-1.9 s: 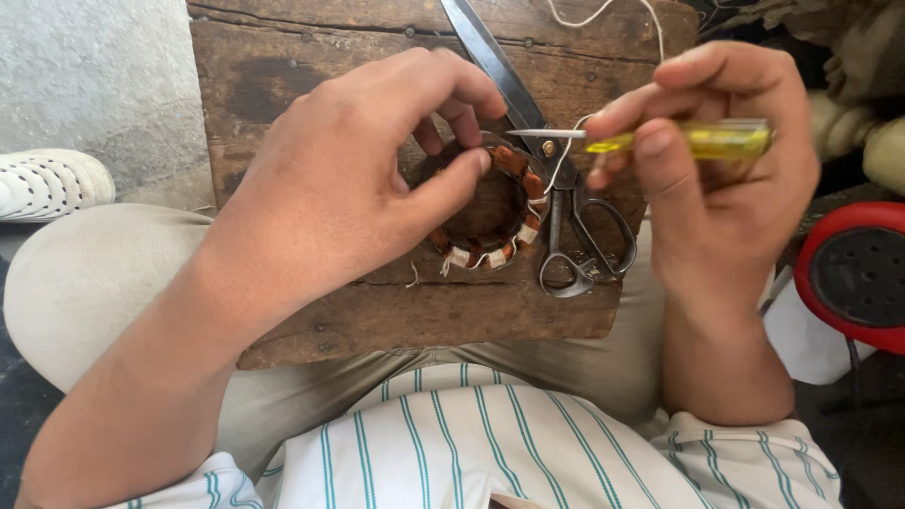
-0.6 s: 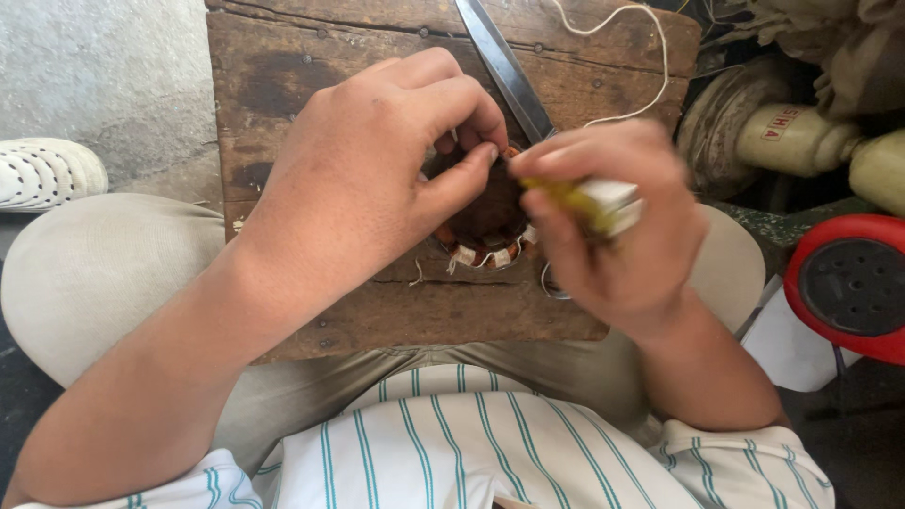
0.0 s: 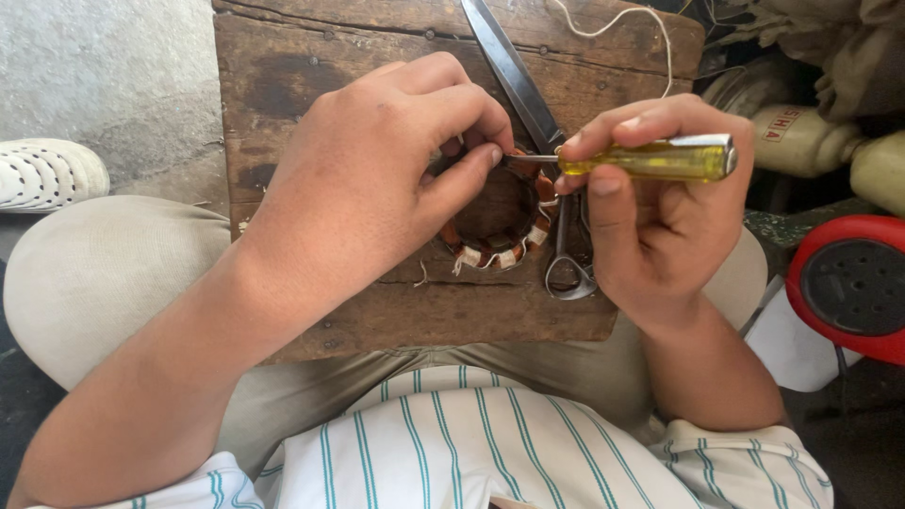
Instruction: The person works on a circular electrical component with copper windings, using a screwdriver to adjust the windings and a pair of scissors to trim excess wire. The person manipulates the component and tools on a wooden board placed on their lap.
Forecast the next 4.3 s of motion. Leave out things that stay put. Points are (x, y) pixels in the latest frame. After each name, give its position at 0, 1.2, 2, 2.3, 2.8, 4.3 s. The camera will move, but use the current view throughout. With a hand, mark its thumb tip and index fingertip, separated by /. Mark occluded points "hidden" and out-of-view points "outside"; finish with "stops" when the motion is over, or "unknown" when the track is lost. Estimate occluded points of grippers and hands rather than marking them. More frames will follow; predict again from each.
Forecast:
yellow-handled screwdriver: (611, 161) (622, 134) (621, 138) (619, 147) (614, 147) (684, 130)
right hand: (606, 168)/(646, 134) (615, 145)/(633, 113) (614, 151)/(637, 113) (604, 162)/(630, 121) (600, 161)/(624, 125) (675, 125)/(701, 104)

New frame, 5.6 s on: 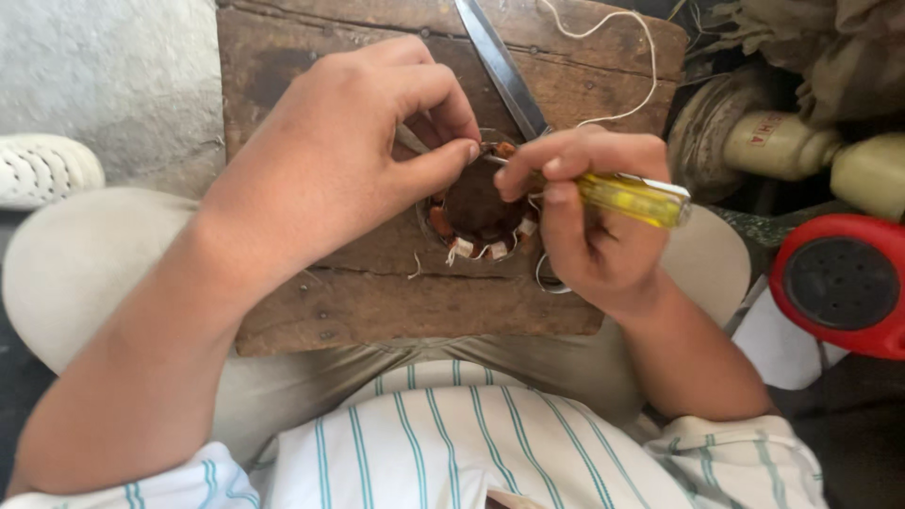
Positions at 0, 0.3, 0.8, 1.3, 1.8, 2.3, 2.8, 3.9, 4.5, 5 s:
yellow-handled screwdriver: (587, 188) (650, 188) (635, 106) (505, 135) (359, 39) (368, 79) (392, 26) stops
large steel scissors: (540, 131) (540, 131) (540, 131) (540, 131) (540, 131) (622, 214) outside (771, 106) (776, 109) (757, 94)
left hand: (462, 157)/(449, 143) (462, 150)/(450, 139) (460, 155)/(451, 138) (485, 154)/(465, 118) (348, 53)/(334, 34) (383, 92)/outside (469, 144)/(462, 91) (462, 121)/(453, 112) (449, 147)/(449, 124) (450, 143)/(448, 119)
right hand: (572, 196)/(587, 175) (620, 174)/(624, 137) (610, 114)/(646, 104) (508, 149)/(525, 96) (547, 215)/(583, 168) (618, 254)/(633, 218) (774, 279)/(809, 253) (744, 137)/(741, 81) (718, 136)/(752, 68) (710, 106)/(709, 58)

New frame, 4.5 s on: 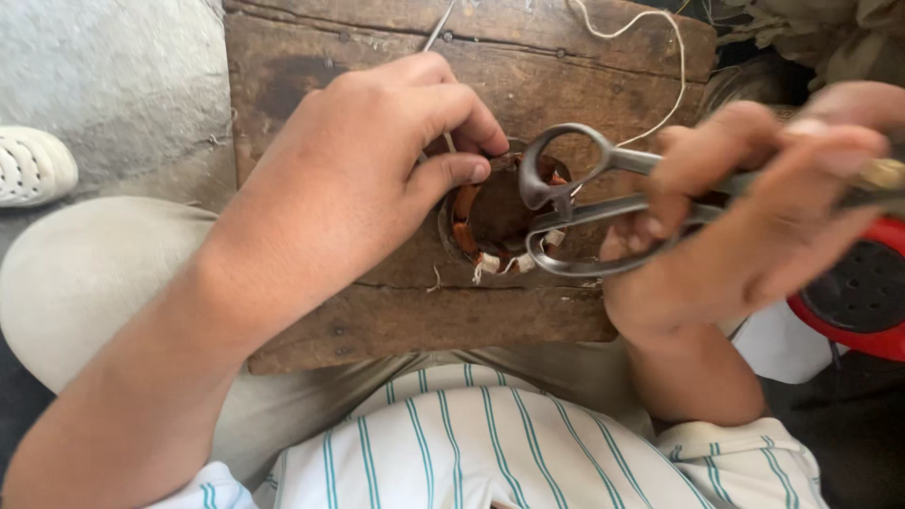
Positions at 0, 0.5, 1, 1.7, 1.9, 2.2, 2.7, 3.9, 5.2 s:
large steel scissors: (880, 175) (873, 165) (870, 91) (859, 113) (875, 174) (830, 194) (833, 200) (812, 73) (823, 232)
left hand: (480, 164)/(480, 139) (482, 161)/(481, 136) (479, 158)/(471, 143) (475, 162)/(497, 147) (476, 164)/(483, 153) (475, 163)/(475, 151) (488, 166)/(475, 149) (499, 170)/(482, 161) (482, 166)/(483, 145)
right hand: (777, 176)/(820, 106) (780, 149)/(778, 94) (767, 74)/(720, 82) (813, 131)/(757, 90) (807, 171)/(773, 119) (768, 179)/(779, 108) (774, 173)/(774, 123) (747, 64)/(687, 96) (754, 191)/(693, 178)

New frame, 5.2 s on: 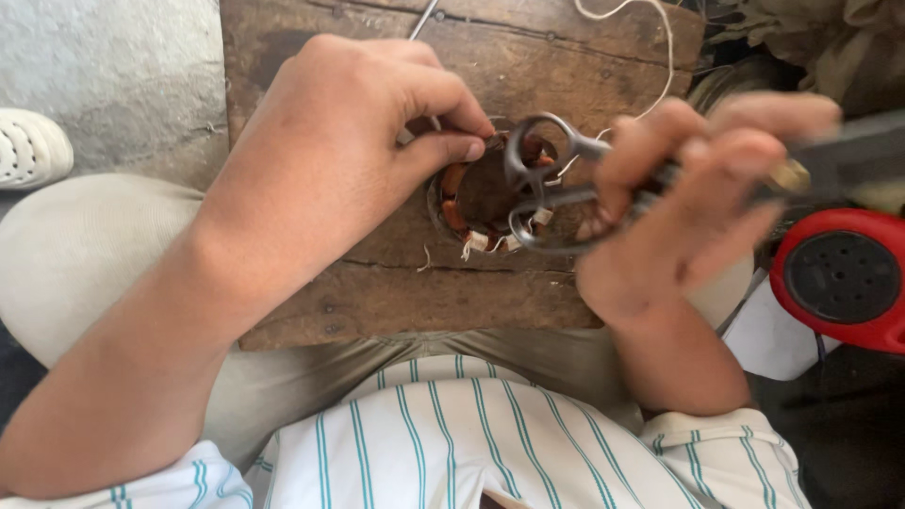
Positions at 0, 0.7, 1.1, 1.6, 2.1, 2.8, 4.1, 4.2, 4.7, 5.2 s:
large steel scissors: (786, 175) (829, 237) (763, 186) (742, 202) (790, 153) (785, 212) (768, 29) (740, 66) (605, 210) (499, 109)
round stator with copper windings: (492, 189) (484, 189) (490, 193) (491, 191) (488, 193) (491, 188) (482, 192) (489, 196) (503, 215) (503, 215)
left hand: (472, 146)/(472, 126) (475, 143)/(466, 128) (475, 149)/(467, 130) (474, 147)/(465, 132) (476, 145)/(462, 129) (481, 144)/(469, 125) (483, 158)/(472, 129) (490, 154)/(473, 132) (554, 165)/(595, 67) (388, 68)/(466, 95)
right hand: (727, 152)/(674, 151) (728, 176)/(713, 137) (735, 165)/(708, 129) (698, 180)/(711, 146) (760, 138)/(720, 104) (696, 169)/(694, 141) (717, 63)/(679, 81) (706, 113)/(658, 88) (603, 240)/(553, 249) (538, 258)/(563, 209)

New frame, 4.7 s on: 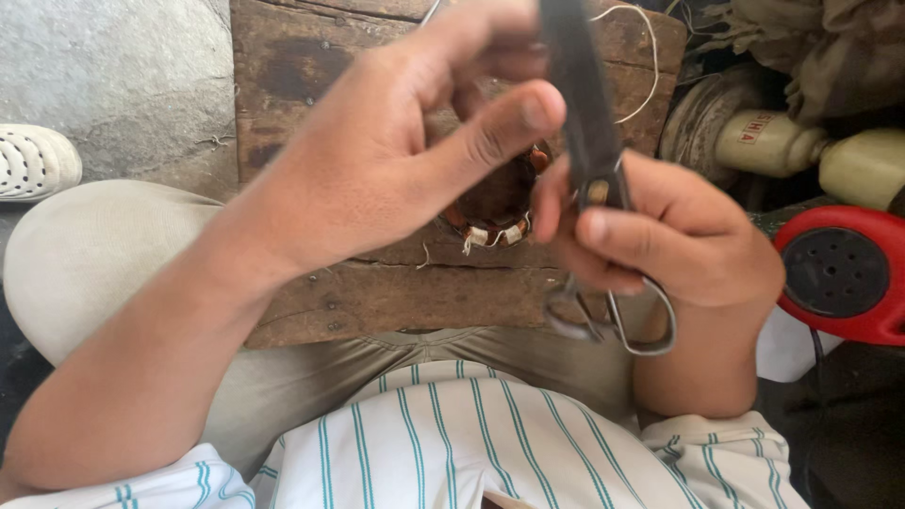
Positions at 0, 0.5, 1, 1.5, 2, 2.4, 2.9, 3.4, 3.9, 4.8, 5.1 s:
large steel scissors: (598, 191) (494, 86) (625, 204) (584, 248) (584, 242) (579, 239) (576, 238) (586, 235) (543, 271) (511, 277) (537, 286)
round stator with copper windings: (495, 191) (495, 191) (495, 191) (516, 183) stops
left hand: (542, 126)/(581, 47) (391, 35)/(462, 71) (569, 166)/(539, 112) (506, 124)/(494, 120) (505, 138)/(496, 117) (516, 133)/(495, 130) (523, 142)/(508, 131) outside (490, 53)/(481, 35) (492, 53)/(492, 39) (484, 55)/(486, 48)
right hand: (596, 219)/(549, 230) (535, 240)/(556, 186) (564, 308)/(617, 262) (557, 319)/(618, 295) (577, 310)/(625, 296) (584, 305)/(625, 292) (579, 303)/(618, 303) (577, 329)/(586, 310) (558, 365)/(552, 369) (538, 371)/(534, 374) (549, 363)/(539, 367)

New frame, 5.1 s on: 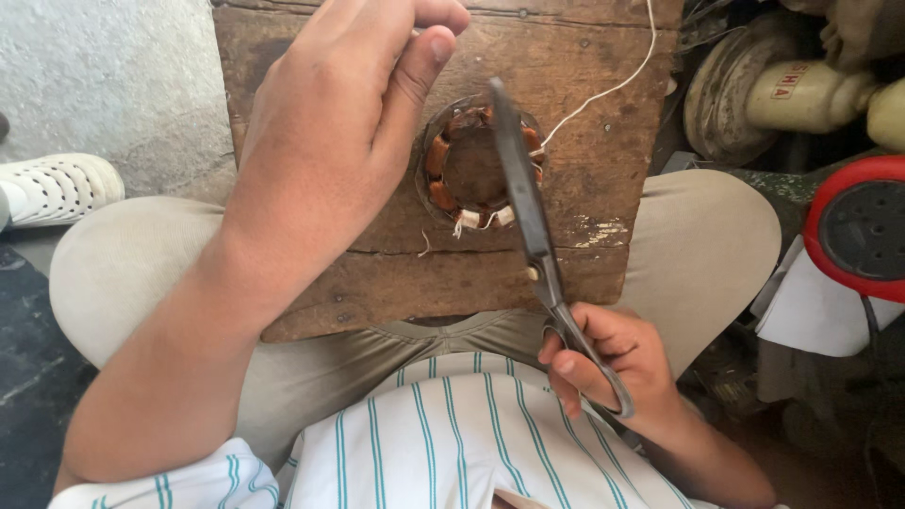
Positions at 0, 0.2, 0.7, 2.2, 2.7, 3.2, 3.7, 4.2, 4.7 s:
large steel scissors: (542, 269) (532, 279) (551, 274) (543, 348) (546, 347) (546, 346) (544, 347) (544, 348) (544, 340)
round stator with copper windings: (478, 164) (478, 164) (478, 164) (503, 183) stops
left hand: (428, 33)/(438, 27) (428, 33)/(438, 27) (435, 14)/(447, 23) (463, 169)/(478, 105) (474, 185)/(488, 112) (475, 183)/(485, 114) (476, 183)/(486, 114) (470, 180)/(484, 112) (475, 176)/(488, 110)
right hand: (557, 346)/(550, 352) (554, 358)/(551, 363) (563, 362)/(564, 363) (642, 456)/(571, 438) (648, 448)/(577, 437) (649, 446)/(580, 438) (640, 448)/(576, 438) (641, 448)/(577, 438) (633, 446)/(570, 429)

